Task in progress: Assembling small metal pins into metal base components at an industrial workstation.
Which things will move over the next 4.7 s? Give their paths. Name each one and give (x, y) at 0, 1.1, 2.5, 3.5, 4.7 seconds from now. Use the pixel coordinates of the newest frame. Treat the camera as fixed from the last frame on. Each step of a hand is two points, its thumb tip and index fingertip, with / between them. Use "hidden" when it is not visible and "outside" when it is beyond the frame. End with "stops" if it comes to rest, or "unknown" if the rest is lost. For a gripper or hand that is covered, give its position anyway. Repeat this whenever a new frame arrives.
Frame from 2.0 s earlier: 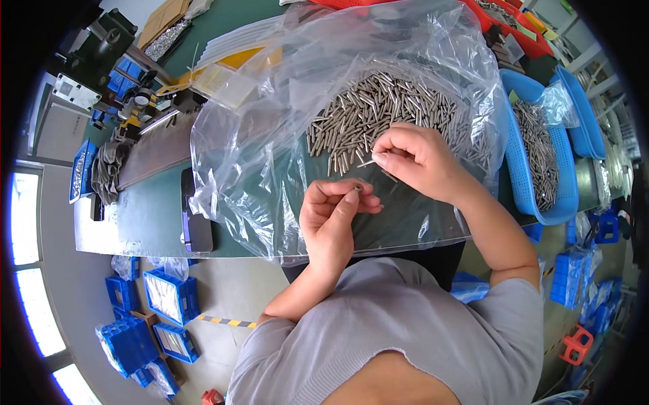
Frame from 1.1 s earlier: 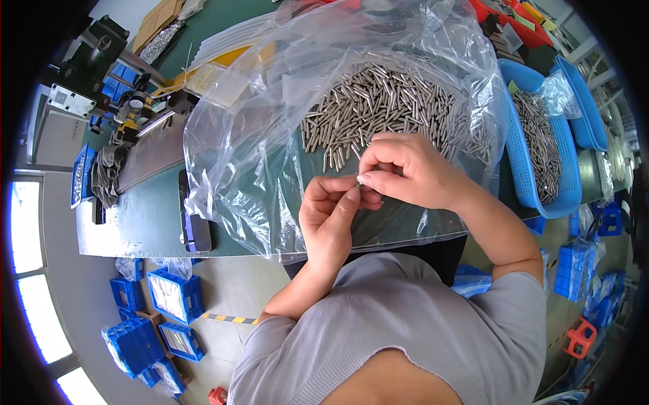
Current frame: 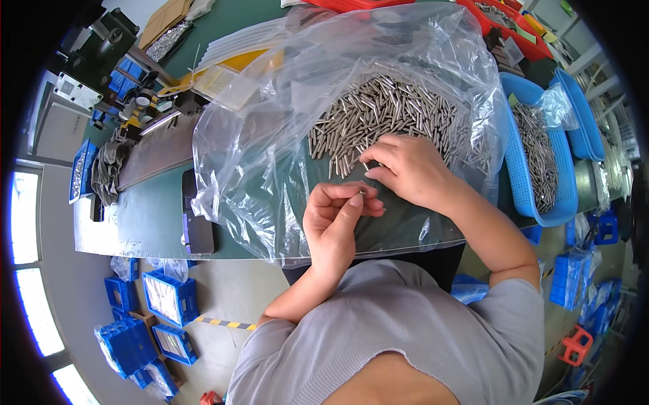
small metal pin: (366, 167) (365, 182) hidden hidden hidden
right hand: (374, 172)/(370, 159) (373, 172)/(378, 168) (382, 181)/(386, 171) (372, 176)/(377, 175) (370, 181)/(371, 181)

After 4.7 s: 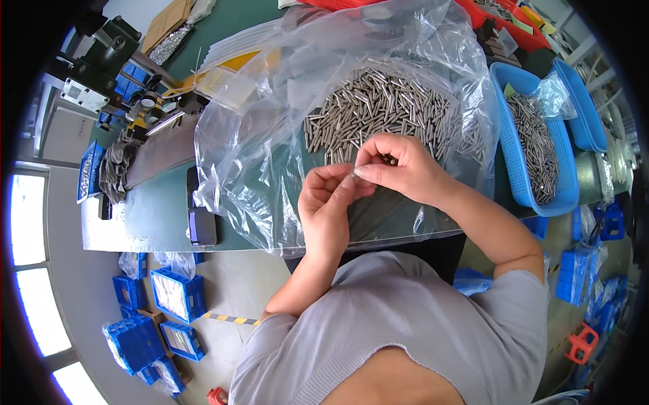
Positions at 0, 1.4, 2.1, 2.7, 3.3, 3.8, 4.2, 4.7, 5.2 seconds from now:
small metal bushing: (352, 175) (350, 178) (363, 182) (355, 173) (351, 167) (346, 167) (349, 173) (360, 183) (366, 184)
small metal pin: hidden (376, 165) (369, 178) (363, 164) hidden hidden hidden hidden hidden
small metal pin: hidden hidden hidden hidden hidden (371, 164) (362, 171) (367, 174) (368, 181)
left hand: (347, 178)/(347, 169) (343, 182)/(343, 176) (356, 186)/(357, 179) (349, 177)/(350, 172) (344, 171)/(345, 166) (341, 171)/(342, 167) (343, 177)/(344, 171) (354, 186)/(355, 179) (360, 187)/(361, 181)
right hand: (363, 171)/(365, 171) (388, 174)/(389, 163) (381, 172)/(385, 168) (372, 151)/(371, 152) (396, 165)/(394, 152) (384, 168)/(383, 157) (373, 171)/(375, 165) (376, 166)/(371, 165) (376, 177)/(377, 176)

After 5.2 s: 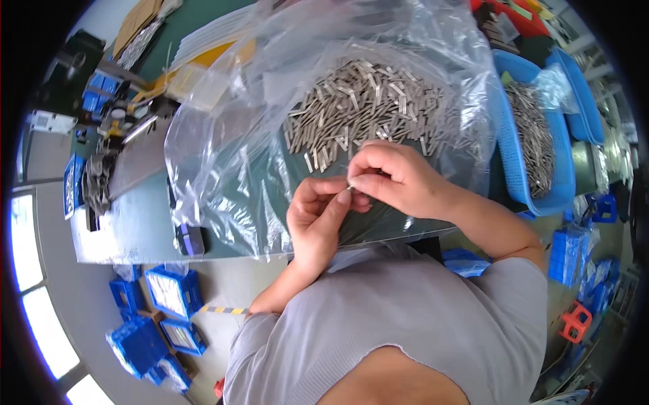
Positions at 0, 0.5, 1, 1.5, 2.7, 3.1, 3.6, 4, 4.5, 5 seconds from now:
small metal pin: hidden hidden (362, 165) (363, 174) (385, 141) hidden hidden hidden hidden hidden
small metal pin: hidden hidden hidden hidden (370, 155) (367, 160) (359, 185) (349, 190) (379, 145) hidden
right hand: (359, 182)/(361, 180) (548, 129)/(549, 122) (380, 168)/(374, 161) (371, 166)/(377, 160) (391, 135)/(387, 137) (384, 160)/(384, 155) (373, 176)/(379, 171) (356, 189)/(362, 181) (376, 125)/(366, 132) (350, 162)/(351, 155)

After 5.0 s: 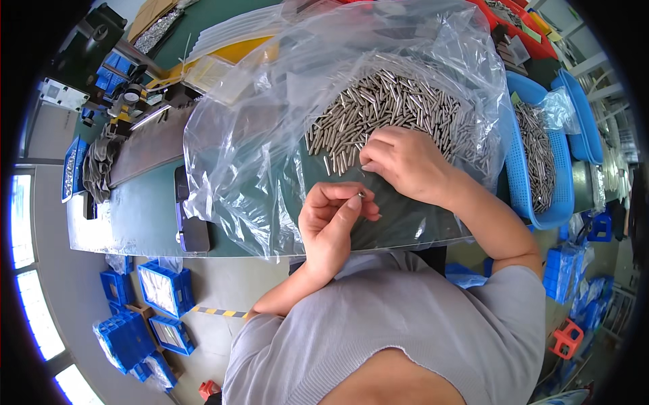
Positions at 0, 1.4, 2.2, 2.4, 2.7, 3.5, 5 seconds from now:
small metal pin: (363, 169) (358, 187) hidden hidden hidden hidden hidden
small metal pin: hidden hidden hidden hidden (355, 150) (353, 186) hidden
right hand: (372, 167)/(373, 160) (363, 177)/(365, 176) (380, 167)/(376, 156) (380, 164)/(376, 155) (366, 154)/(366, 147) (362, 181)/(365, 180) (390, 177)/(389, 169)

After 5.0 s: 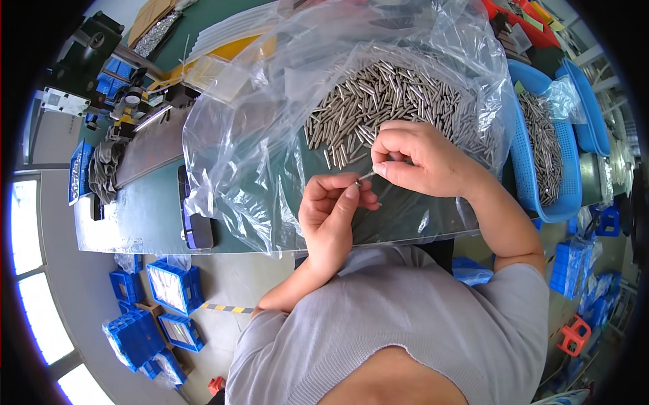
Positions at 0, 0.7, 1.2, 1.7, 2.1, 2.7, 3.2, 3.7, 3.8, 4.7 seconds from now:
small metal pin: (367, 176) (361, 183) (395, 132) hidden hidden hidden hidden hidden hidden hidden
small metal pin: hidden hidden hidden hidden (359, 169) (352, 180) (396, 139) hidden hidden hidden
small metal pin: hidden hidden hidden hidden hidden hidden hidden (351, 163) (351, 164) (350, 177)
right hand: (389, 169)/(388, 162) (369, 177)/(373, 173) (389, 121)/(384, 125) (363, 168)/(366, 160) (368, 158)/(370, 157) (362, 178)/(365, 175) (386, 123)/(377, 129) (361, 165)/(363, 157) (363, 165)/(365, 157) (356, 178)/(357, 177)

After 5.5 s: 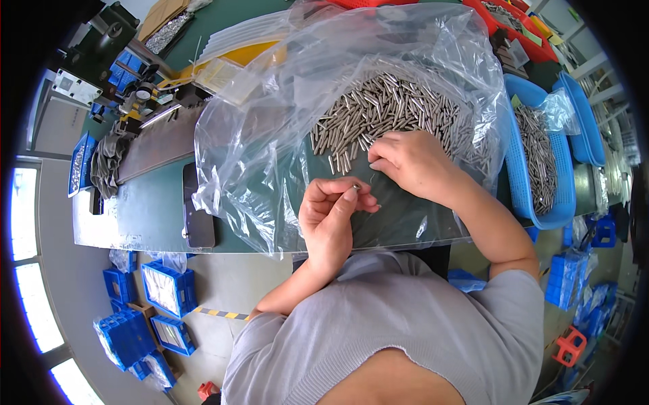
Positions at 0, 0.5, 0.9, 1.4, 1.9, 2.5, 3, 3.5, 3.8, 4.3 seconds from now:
small metal pin: hidden (365, 176) (356, 183) (463, 142) hidden hidden hidden hidden hidden hidden
small metal pin: hidden hidden hidden hidden hidden hidden (381, 165) (373, 169) (372, 179) (363, 181)
right hand: (378, 166)/(380, 157) (371, 164)/(367, 163) (364, 183)/(364, 181) (478, 148)/(484, 141) (542, 127)/(542, 120) (392, 161)/(388, 152) (393, 159)/(392, 147) (390, 168)/(390, 158) (387, 172)/(384, 165) (377, 174)/(377, 170)

